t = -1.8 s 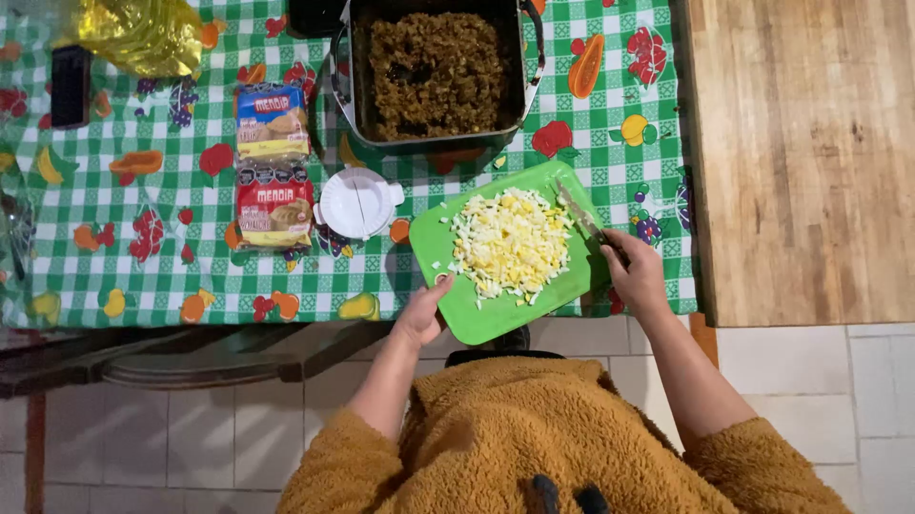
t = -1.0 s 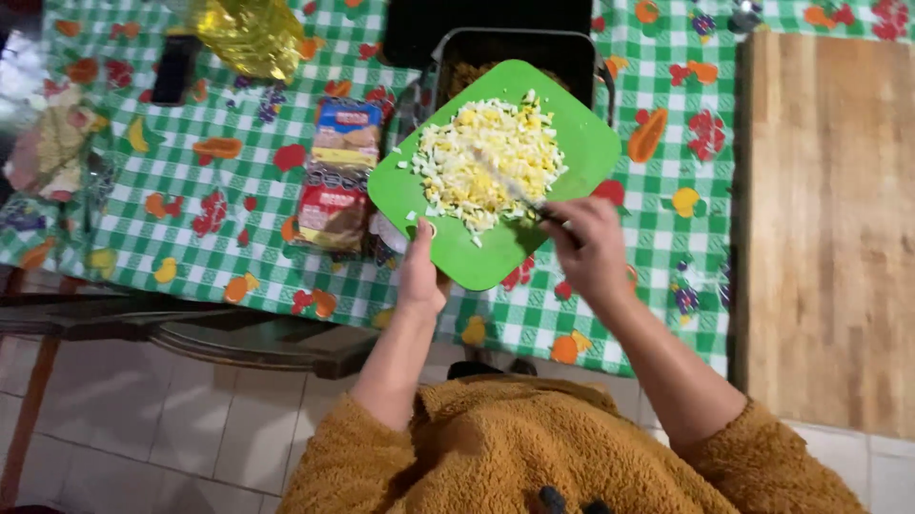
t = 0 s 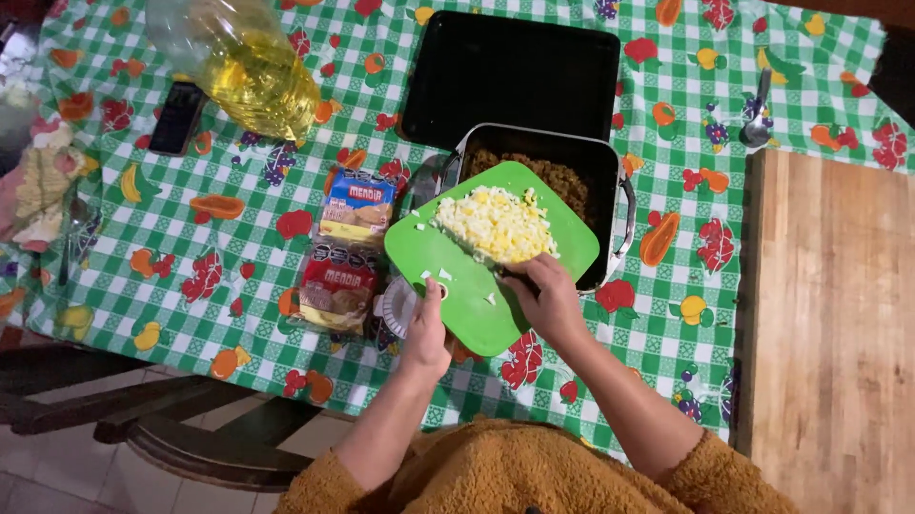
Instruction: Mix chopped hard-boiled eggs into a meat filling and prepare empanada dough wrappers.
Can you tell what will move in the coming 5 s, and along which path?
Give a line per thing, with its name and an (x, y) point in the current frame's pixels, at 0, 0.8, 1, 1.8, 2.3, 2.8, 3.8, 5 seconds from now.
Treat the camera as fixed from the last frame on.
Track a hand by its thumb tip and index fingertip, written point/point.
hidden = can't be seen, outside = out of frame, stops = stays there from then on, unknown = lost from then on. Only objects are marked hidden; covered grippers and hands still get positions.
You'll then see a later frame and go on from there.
green plastic cutting board: (490, 257) (474, 246) (481, 237) (464, 213) (440, 202) (451, 237) (454, 212) (421, 204)
black-handled knife: (489, 258) (531, 208) (464, 219) (507, 238) (565, 222) (572, 219) (626, 235) (629, 256)
pile of chopped hard-boiled eggs: (496, 224) (553, 180) (572, 205) stops
left hand: (430, 281)/(455, 272) (424, 247)/(437, 241) (437, 232)/(452, 229) (410, 204)/(422, 202) (358, 201)/(375, 189) (395, 259)/(404, 256) (409, 232)/(413, 230) (347, 225)/(355, 204)
right hand: (506, 282)/(508, 269) (540, 228)/(549, 217) (487, 245)/(492, 229) (531, 276)/(536, 262) (577, 249)/(584, 245) (579, 232)/(588, 227) (633, 251)/(638, 237) (643, 277)/(661, 269)

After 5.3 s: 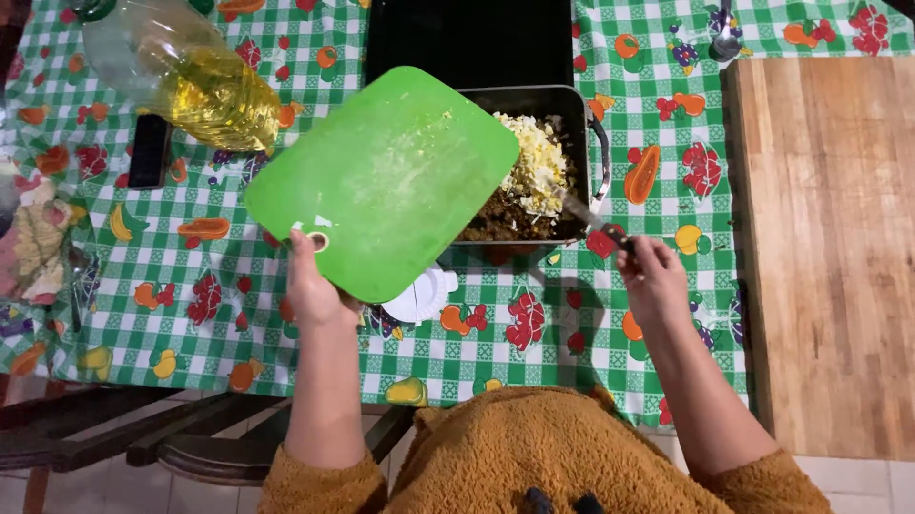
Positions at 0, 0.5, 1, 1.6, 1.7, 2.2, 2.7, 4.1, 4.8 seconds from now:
green plastic cutting board: (380, 183) (435, 206) (435, 232) (395, 195) (338, 208) (208, 281) (223, 285) (241, 290) (241, 290)
black-handled knife: (592, 218) (494, 248) (576, 194) (396, 226) (345, 234) (219, 282) (232, 289) (252, 292) (252, 292)
metal spoon: (725, 33) (725, 33) (725, 33) (725, 33) (725, 33) (725, 33) (725, 33) (616, 90) (692, 131)
left hand: (293, 233)/(311, 211) (353, 247)/(364, 228) (348, 265)/(357, 244) (293, 290)/(309, 274) (248, 306)/(264, 287) (176, 357)/(190, 343) (187, 324)/(179, 324) (507, 215)/(501, 202) (462, 198)/(461, 190)
right hand: (644, 240)/(639, 241) (526, 276)/(526, 257) (593, 228)/(595, 210) (515, 265)/(509, 225) (536, 242)/(531, 216) (554, 224)/(551, 219) (667, 189)/(657, 191) (615, 118)/(622, 96) (677, 140)/(690, 143)

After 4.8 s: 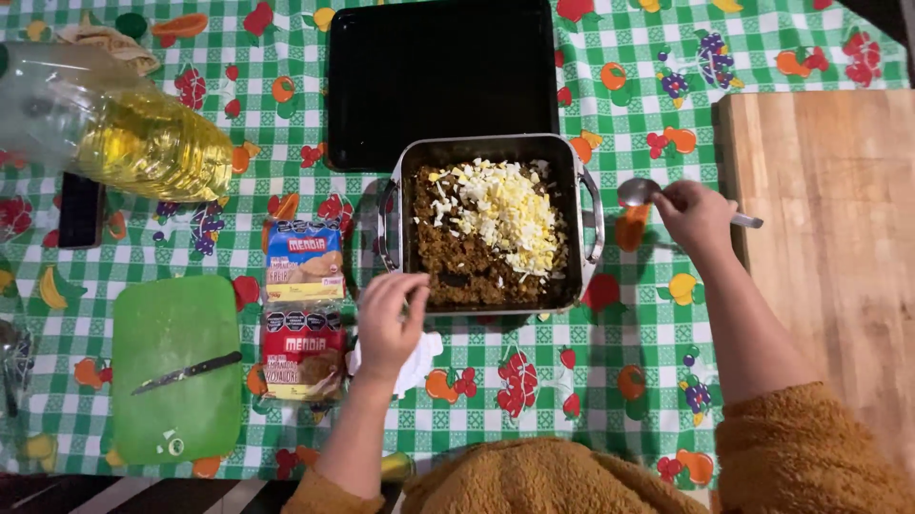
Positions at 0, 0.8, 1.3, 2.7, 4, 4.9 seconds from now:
metal spoon: (672, 201) (492, 278) (470, 307) (459, 237) (523, 232) (473, 206)
left hand: (427, 290)/(425, 279) (468, 289)/(463, 267) (467, 283)/(467, 281) (392, 269)/(380, 248) (391, 269)/(378, 248) (385, 232)/(379, 220)
right hand: (652, 199)/(665, 200) (529, 273)/(521, 260) (519, 308)/(515, 294) (494, 206)/(492, 203) (568, 214)/(568, 216) (508, 203)/(516, 198)

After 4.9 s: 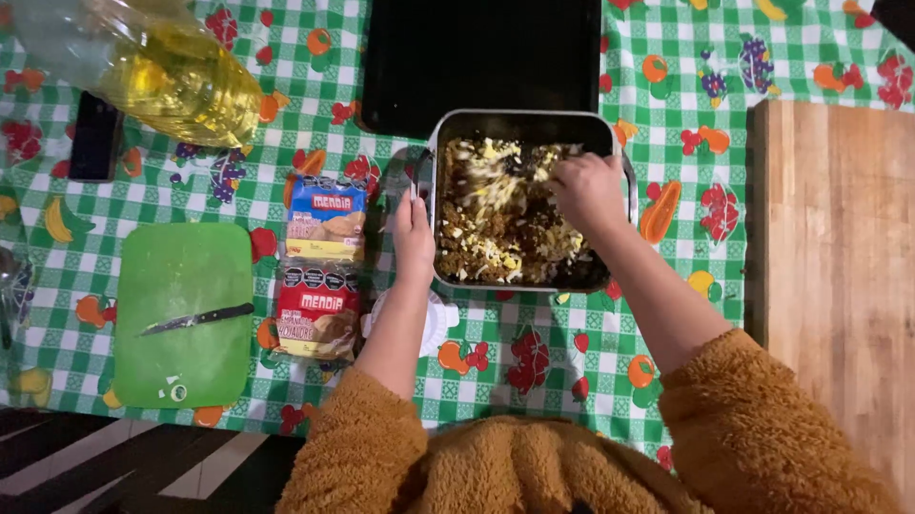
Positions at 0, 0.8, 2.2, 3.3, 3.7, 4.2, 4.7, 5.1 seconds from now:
metal spoon: (522, 178) (585, 229) (521, 241) (506, 227) (542, 261) (592, 223) (591, 233) (602, 241)
left hand: (419, 201)/(413, 189) (435, 225)/(408, 194) (414, 213)/(408, 191) (415, 214)/(411, 194) (414, 210)/(410, 191) (419, 212)/(412, 194) (455, 242)/(500, 208) (386, 290)/(379, 246)
right hand: (547, 184)/(556, 179) (616, 179)/(619, 178) (541, 250)/(550, 249) (523, 222)/(528, 217) (559, 262)/(565, 257) (612, 230)/(619, 231) (619, 244)/(629, 246) (626, 247)/(634, 250)

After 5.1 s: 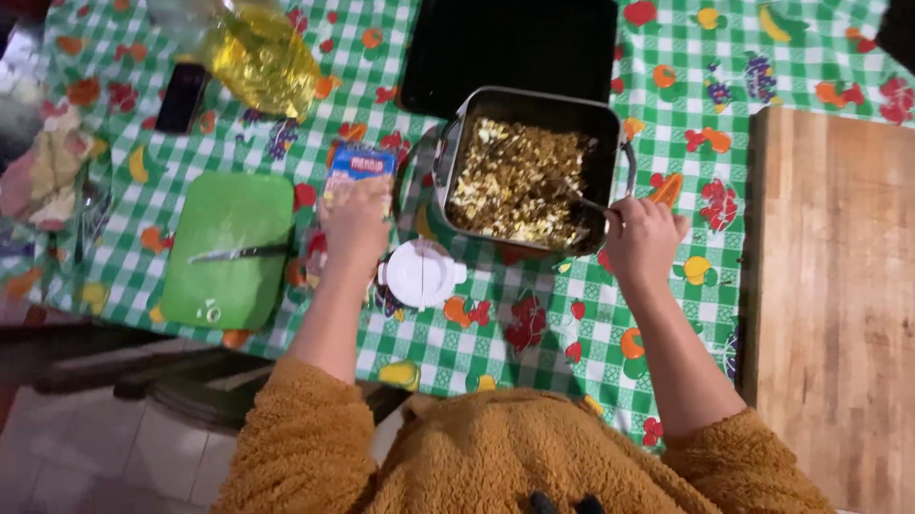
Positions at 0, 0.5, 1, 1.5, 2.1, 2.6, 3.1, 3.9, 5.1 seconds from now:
metal spoon: (589, 204) (560, 212) (570, 206) (573, 214) (556, 217) (492, 246) (562, 201) (513, 197) (492, 209)
left hand: (390, 226)/(389, 186) (391, 284)/(373, 256) (406, 259)/(394, 234) (429, 185)/(421, 178) (421, 168)/(422, 161) stops
right hand: (610, 212)/(616, 215) (572, 213)/(580, 214) (589, 213)/(597, 214) (595, 224)/(602, 224) (578, 172)/(580, 177) (494, 235)/(508, 230) (582, 196)/(594, 191) (528, 206)/(550, 206) (514, 216)/(528, 210)

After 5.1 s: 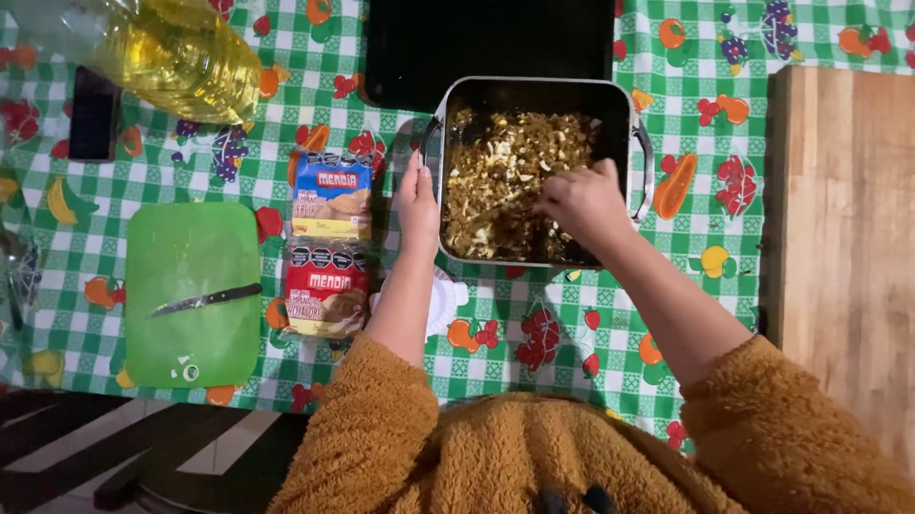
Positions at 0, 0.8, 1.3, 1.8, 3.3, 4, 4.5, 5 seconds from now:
metal spoon: (512, 204) (534, 204) (519, 206) (580, 109) (578, 171) (584, 217) (551, 182) (565, 204)
right hand: (538, 209)/(553, 201) (555, 200)/(574, 197) (544, 207)/(568, 211) (618, 122)/(617, 121) (600, 185)/(617, 189) (604, 227)/(622, 228) (580, 175)/(594, 179) (581, 206)/(591, 210)

